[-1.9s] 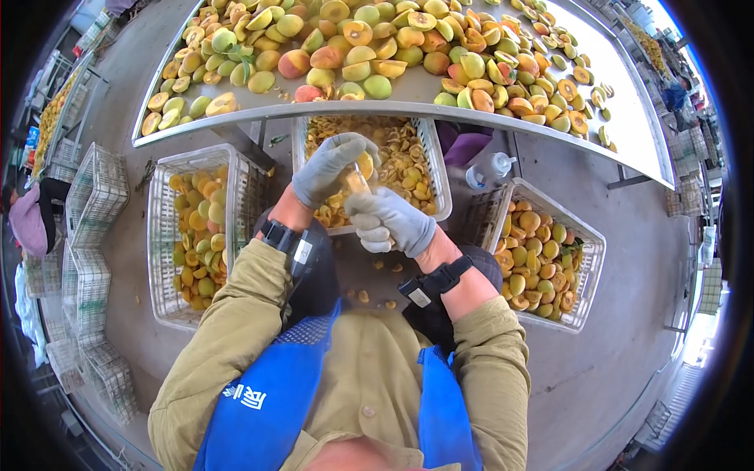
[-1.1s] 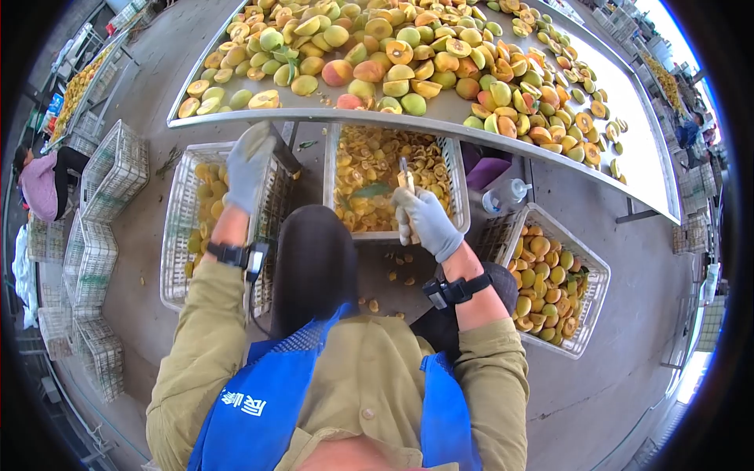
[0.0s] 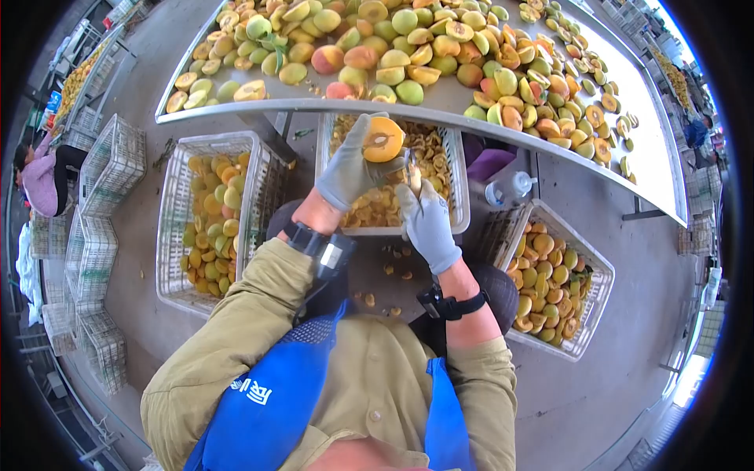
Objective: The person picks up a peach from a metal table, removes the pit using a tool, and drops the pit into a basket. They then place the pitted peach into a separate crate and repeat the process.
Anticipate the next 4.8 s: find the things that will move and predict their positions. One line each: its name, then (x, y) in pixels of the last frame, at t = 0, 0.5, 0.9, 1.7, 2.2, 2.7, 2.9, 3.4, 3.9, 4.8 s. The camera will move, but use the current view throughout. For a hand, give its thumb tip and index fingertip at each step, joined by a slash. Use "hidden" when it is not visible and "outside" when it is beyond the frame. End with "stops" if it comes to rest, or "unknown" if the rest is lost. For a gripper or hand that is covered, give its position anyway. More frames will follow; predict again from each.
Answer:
wooden-handled pitting tool: (413, 177) (409, 168) (400, 167) (389, 171) (392, 180) (422, 167) (416, 169) (407, 163) (396, 159) (381, 181)
orange-fleshed peach half: (382, 139) (397, 146) (398, 145) (400, 151) hidden hidden hidden hidden hidden hidden
orange blushed peach half: (360, 58) (360, 58) (360, 58) (360, 58) (360, 58) (365, 48) (373, 102) (401, 138) (396, 137) (371, 138)
left hand: (362, 118)/(385, 118) (378, 124)/(399, 125) (382, 126)/(396, 126) (381, 124)/(402, 130) (237, 117)/(239, 99) (373, 62)/(369, 39) (360, 88)/(370, 78) (386, 123)/(395, 114) (384, 124)/(392, 116) (351, 121)/(356, 120)
right hand: (399, 190)/(407, 195) (396, 181)/(409, 182) (388, 178)/(399, 180) (395, 177)/(381, 200) (387, 192)/(380, 211) (414, 176)/(407, 191) (402, 182)/(404, 192) (398, 178)/(405, 180) (385, 172)/(381, 187) (381, 187)/(376, 208)

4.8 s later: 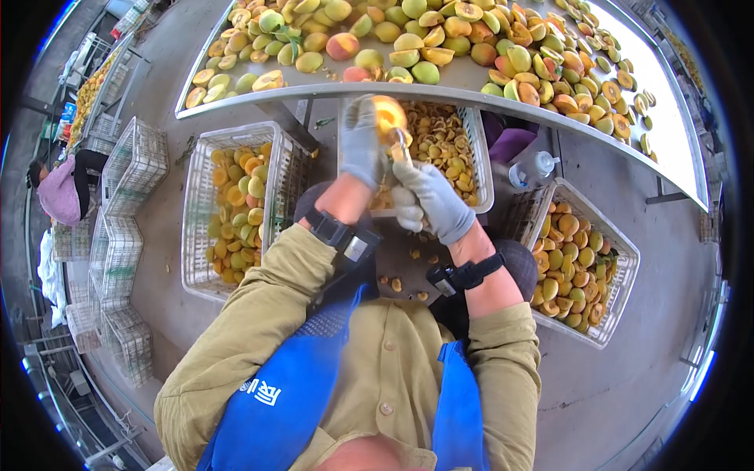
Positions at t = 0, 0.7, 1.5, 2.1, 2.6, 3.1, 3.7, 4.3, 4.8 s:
wooden-handled pitting tool: (401, 154) (424, 163) (434, 176) (410, 170) (424, 157) (420, 153) (444, 153) (450, 142) (433, 151)
orange blushed peach half: (389, 117) (210, 199) (240, 269) hidden hidden hidden hidden hidden hidden
yellow-orange peach half: hidden hidden hidden (405, 49) (405, 49) (382, 20) (414, 128) (430, 129) (420, 132)
left hand: (368, 101)/(373, 99) (198, 191)/(200, 187) (226, 262)/(226, 258) (396, 152)/(397, 143) (398, 54)/(396, 37) (391, 19)/(383, 8) (394, 105)/(418, 107) (428, 120)/(433, 115) (402, 109)/(421, 111)
right hand: (400, 161)/(397, 181) (421, 173)/(416, 190) (429, 201)/(427, 188) (410, 165)/(405, 188) (420, 175)/(424, 177) (417, 166)/(427, 166) (433, 164)/(440, 170) (439, 150)/(436, 160) (423, 164)/(436, 163)

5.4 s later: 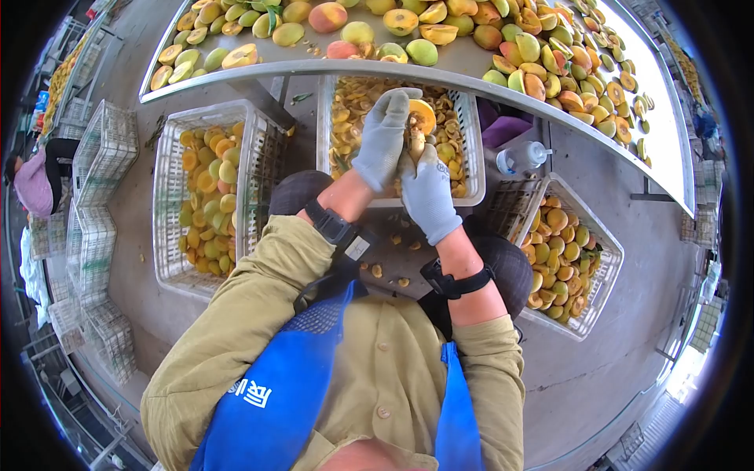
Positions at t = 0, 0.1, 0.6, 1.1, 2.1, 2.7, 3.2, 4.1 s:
wooden-handled pitting tool: (416, 141) (413, 144) (420, 152) (405, 145) (405, 149) (418, 165) (409, 163) (416, 145)
yellow-orange peach half: (418, 118) (418, 120) (425, 129) (409, 124) (409, 131) (210, 195) hidden hidden
small orange peach piece: hidden hidden hidden hidden hidden (409, 147) (399, 143) (406, 123)
left hand: (399, 93)/(415, 92) (402, 95)/(419, 96) (420, 105)/(437, 111) (390, 96)/(407, 102) (401, 98)/(411, 108) (198, 176)/(204, 172) (252, 155)/(253, 130) (404, 123)/(401, 124)
right hand: (403, 156)/(413, 152) (401, 156)/(402, 158) (419, 163)/(408, 182) (394, 159)/(397, 173) (398, 160)/(397, 177) (413, 169)/(406, 189) (408, 169)/(398, 189) (410, 153)/(423, 153)

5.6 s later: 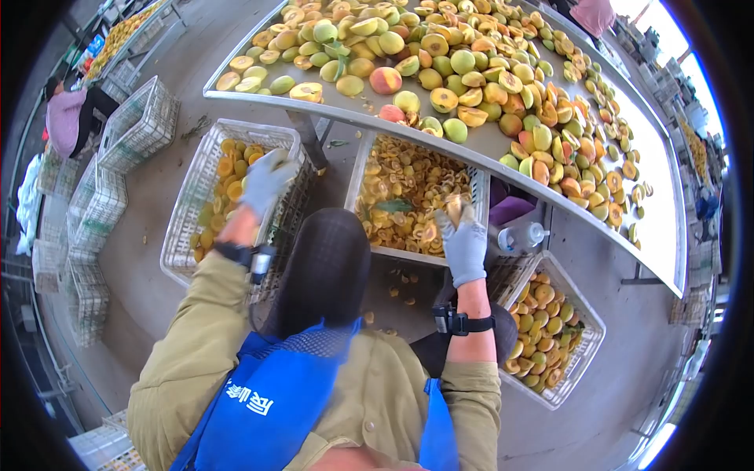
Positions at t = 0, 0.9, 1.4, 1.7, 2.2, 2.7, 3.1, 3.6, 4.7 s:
wooden-handled pitting tool: (455, 211) (458, 205) (451, 213) (453, 207) (444, 207) (438, 211) (433, 202) (435, 211) (456, 211)
red and yellow peach half: (385, 80) (391, 77) (436, 177) (440, 187) (437, 188) (438, 192) (433, 183) (440, 195) hidden
left hand: (296, 167)/(293, 168) (393, 87)/(393, 65) (424, 150)/(439, 157) (440, 167)/(450, 168) (440, 170)/(447, 168) (439, 167)/(447, 168) (435, 165)/(437, 160) (438, 171)/(453, 178) (335, 119)/(335, 99)
right hand: (441, 211)/(457, 208) (447, 217)/(448, 220) (440, 220)/(442, 226) (442, 216)/(446, 221) (431, 218)/(439, 223) (425, 217)/(424, 223) (421, 205)/(416, 218) (434, 217)/(421, 232) (450, 217)/(442, 225)

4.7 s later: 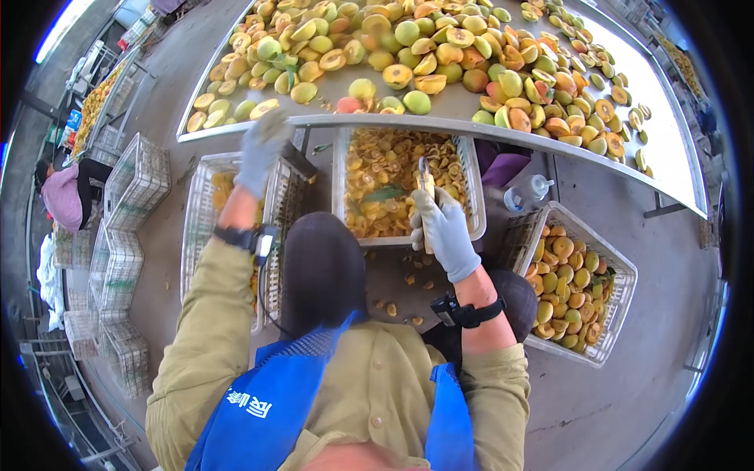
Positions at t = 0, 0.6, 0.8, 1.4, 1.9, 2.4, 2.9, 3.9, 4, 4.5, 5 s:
wooden-handled pitting tool: (425, 184) (429, 186) (415, 193) (408, 191) (418, 189) (436, 181) (427, 178) (412, 180) (411, 182) (400, 184) (396, 200)
yellow peach half with pit: (397, 77) (368, 60) (205, 101) hidden hidden hidden hidden hidden hidden hidden hidden
golden peach half: hidden hidden (331, 61) (331, 61) (339, 65) (391, 138) (415, 155) (405, 159) (408, 160) (408, 162) hidden
left hand: (285, 129)/(284, 110) (366, 71)/(366, 45) (221, 107)/(205, 88) (224, 91)/(213, 82) (340, 68)/(338, 52) (381, 130)/(396, 123) (397, 142)/(414, 136) (392, 140)/(410, 139) (397, 143)/(412, 142) (385, 140)/(414, 144) (230, 187)/(230, 182)
right hand: (420, 192)/(416, 202) (424, 192)/(419, 200) (409, 203)/(405, 208) (401, 200)/(402, 207) (413, 201)/(416, 208) (427, 189)/(424, 198) (417, 189)/(427, 193) (401, 193)/(412, 195) (401, 194)/(410, 196) (407, 184)/(391, 204) (400, 202)/(387, 224)

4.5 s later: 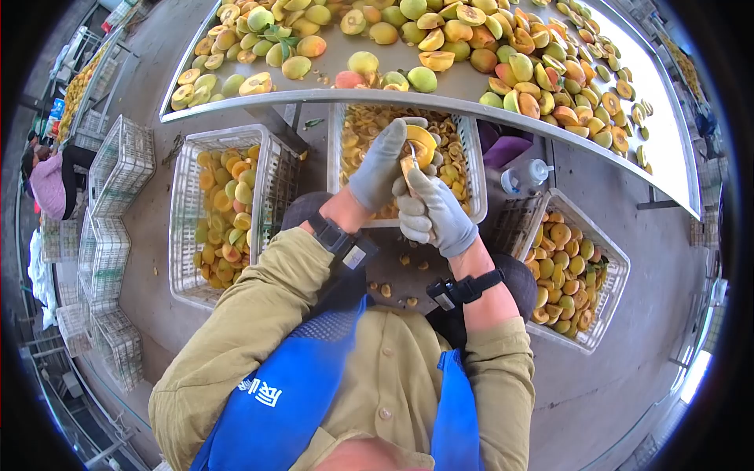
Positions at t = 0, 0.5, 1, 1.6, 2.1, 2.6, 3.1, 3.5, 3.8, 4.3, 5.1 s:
wooden-handled pitting tool: (410, 168) (406, 186) (438, 170) (432, 171) (428, 160) (422, 162) (421, 163) (413, 158) (416, 170) (419, 175) (410, 172)
yellow-green peach half: (363, 65) (363, 65) (364, 65) (366, 80) (416, 138) (415, 142) (417, 143) (407, 139) (413, 147) (412, 155) (413, 148)
left hand: (395, 120)/(424, 125) (218, 169)/(218, 163) (365, 67)/(369, 51) (332, 62)/(370, 62) (402, 120)/(420, 116) (406, 130)/(418, 123) (405, 129)/(419, 124) (402, 125)/(412, 120) (406, 131)/(420, 128) (410, 135)/(426, 137) (390, 130)/(413, 128)
right hand: (418, 169)/(400, 190) (411, 189)/(396, 212) (431, 175)/(418, 183) (423, 183)/(425, 191) (417, 172)/(428, 176) (408, 172)/(413, 175) (410, 174)/(421, 168) (400, 167)/(408, 164) (406, 179)/(402, 190) (415, 184)/(407, 202) (403, 180)/(401, 198)

